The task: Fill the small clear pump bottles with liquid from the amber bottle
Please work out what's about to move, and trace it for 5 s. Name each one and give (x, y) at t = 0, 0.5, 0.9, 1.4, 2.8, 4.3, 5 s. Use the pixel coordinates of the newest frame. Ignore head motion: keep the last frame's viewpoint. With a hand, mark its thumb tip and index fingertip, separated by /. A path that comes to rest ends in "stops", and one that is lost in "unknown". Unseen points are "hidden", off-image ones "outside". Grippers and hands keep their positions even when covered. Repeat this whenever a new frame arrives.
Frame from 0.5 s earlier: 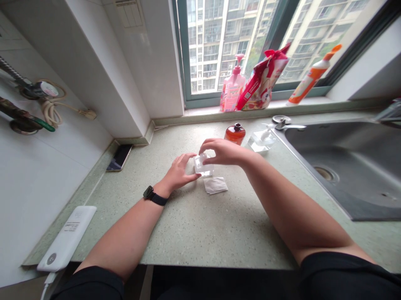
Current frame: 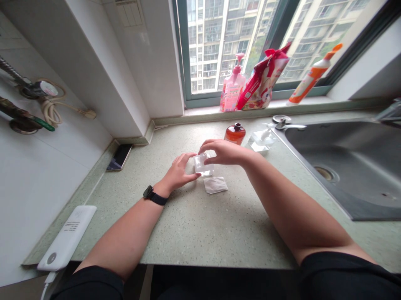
small clear square bottle: (204, 167) (204, 167) (204, 167) (228, 146) (274, 153) (277, 151) (277, 151)
amber bottle: (235, 134) (235, 134) (235, 134) (235, 134) (235, 134) (201, 153) (199, 158)
white pump head with tube: (204, 157) (204, 156) (204, 155) (234, 133) (278, 142) (280, 145) hidden
left hand: (201, 175)/(198, 156) (202, 175)/(196, 157) (203, 175)/(196, 157) (194, 162)/(194, 152) (194, 163)/(196, 158) (201, 170)/(192, 150) (200, 169)/(192, 151)
right hand: (203, 164)/(199, 159) (201, 163)/(202, 159) (201, 162)/(202, 158) (228, 141)/(227, 137) (276, 150)/(272, 144) (203, 158)/(201, 127) (234, 165)/(237, 160)

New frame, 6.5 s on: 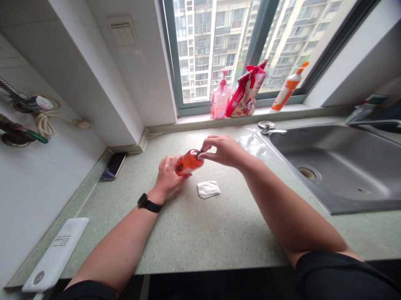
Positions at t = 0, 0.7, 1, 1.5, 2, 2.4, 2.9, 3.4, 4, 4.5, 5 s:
amber bottle: (189, 163) (189, 162) (189, 163) (189, 162) (208, 139) (239, 142) (234, 146) stops
black screw cap: (200, 154) (200, 152) (201, 153) (201, 151) (223, 126) (244, 128) (239, 133) stops
left hand: (192, 174)/(183, 157) (193, 175)/(183, 157) (193, 175)/(184, 158) (193, 175)/(184, 158) (188, 168)/(179, 151) (186, 168)/(183, 157) (186, 169)/(184, 158) (185, 166)/(183, 172) (190, 173)/(177, 180) (188, 169)/(176, 177) (180, 161)/(171, 173)
right hand: (198, 155)/(203, 155) (203, 157)/(197, 149) (201, 157)/(199, 151) (198, 151)/(199, 151) (224, 126)/(222, 125) (242, 125)/(242, 127) (236, 132)/(238, 133) (240, 122)/(236, 117) (200, 169)/(210, 179) (206, 167)/(212, 178) (205, 168)/(211, 178)

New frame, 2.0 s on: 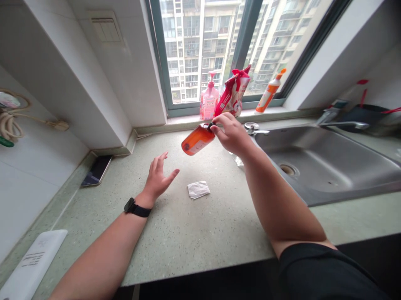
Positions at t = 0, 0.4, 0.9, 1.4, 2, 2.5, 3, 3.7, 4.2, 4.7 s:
amber bottle: (197, 140) (227, 143) (222, 146) (222, 146) (222, 146) (222, 146) (222, 146) (222, 146) (213, 147) (183, 166)
black screw cap: (211, 127) (231, 129) (226, 134) (226, 134) (226, 134) (226, 134) (226, 134) (226, 134) (218, 135) (189, 155)
left hand: (177, 170)/(168, 153) (176, 170)/(173, 159) (176, 170)/(173, 159) (175, 167)/(172, 174) (180, 174)/(166, 182) (178, 170)/(165, 180) (170, 163)/(161, 175) (182, 177)/(170, 186) (187, 177)/(185, 176) (190, 176)/(177, 155)
right hand: (212, 127)/(210, 126) (229, 126)/(229, 128) (224, 133)/(225, 134) (226, 123)/(223, 119) (190, 170)/(200, 180) (195, 168)/(202, 178) (195, 169)/(201, 178) (229, 126)/(228, 129) (213, 139)/(217, 136) (186, 158)/(190, 156)

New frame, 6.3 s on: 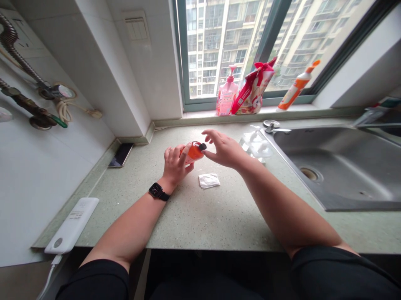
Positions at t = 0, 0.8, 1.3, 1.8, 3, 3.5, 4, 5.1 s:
small clear square bottle: (259, 152) (259, 152) (259, 152) (259, 152) (259, 149) (222, 151) (197, 161) (200, 161)
amber bottle: (193, 153) (191, 151) (183, 149) (172, 147) stops
black screw cap: (202, 147) (204, 147) (217, 136) (225, 152) stops
white pump head with tube: (263, 145) (263, 145) (263, 145) (263, 145) hidden (231, 146) (202, 156) (203, 155)
left hand: (191, 161)/(190, 144) (189, 160)/(191, 144) (186, 157)/(177, 138) (178, 155)/(164, 139) (197, 167)/(196, 170) (200, 168)/(198, 155) (201, 169)/(197, 151) (201, 171)/(195, 157)
right hand: (203, 151)/(201, 140) (201, 150)/(204, 144) (216, 141)/(213, 136) (224, 157)/(220, 153) (252, 152)/(271, 140) (221, 156)/(234, 134) (200, 168)/(202, 145) (199, 158)/(198, 156)

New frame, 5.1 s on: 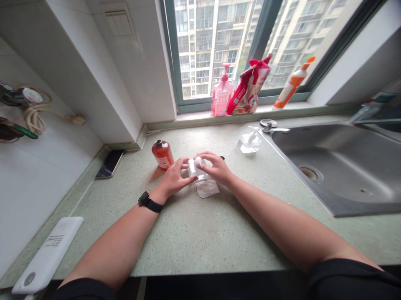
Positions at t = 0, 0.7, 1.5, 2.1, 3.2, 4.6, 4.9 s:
white pump head with tube: (199, 162) (199, 161) (199, 161) (199, 161) (208, 155) (216, 146) (216, 150)
right hand: (195, 165)/(194, 163) (195, 166)/(197, 156) (198, 166)/(199, 162) (196, 168)/(196, 161) (203, 159)/(202, 150) (211, 150)/(212, 144) (211, 156)/(212, 151)

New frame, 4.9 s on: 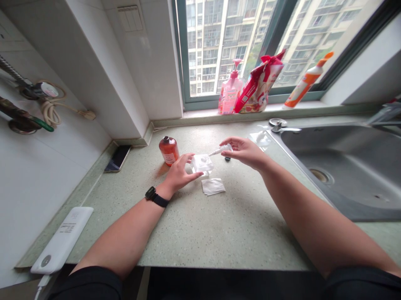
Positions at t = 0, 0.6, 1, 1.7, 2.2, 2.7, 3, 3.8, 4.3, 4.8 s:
small clear square bottle: (202, 165) (202, 165) (202, 165) (202, 165) (202, 165) (202, 165) (202, 166) (202, 166) (205, 159) (216, 126)
amber bottle: (169, 150) (169, 150) (169, 150) (169, 150) (169, 150) (169, 150) (169, 150) (169, 148) (177, 151) (184, 154)
white pump head with tube: (224, 148) (227, 155) (244, 149) (245, 157) (243, 158) stops
left hand: (203, 174)/(196, 157) (202, 174)/(196, 157) (202, 173)/(195, 157) (201, 173)/(195, 157) (202, 174)/(195, 157) (202, 173)/(195, 157) (201, 174)/(196, 158) (179, 155)/(160, 141) (185, 161)/(171, 145) (191, 163)/(180, 145)
right hand: (219, 154)/(219, 149) (220, 160)/(219, 157) (235, 154)/(235, 151) (245, 163)/(245, 157) (244, 166)/(242, 157) (240, 164)/(240, 154) (210, 178)/(206, 154) (206, 175)/(203, 160) (206, 169)/(206, 156) (214, 138)/(221, 122)

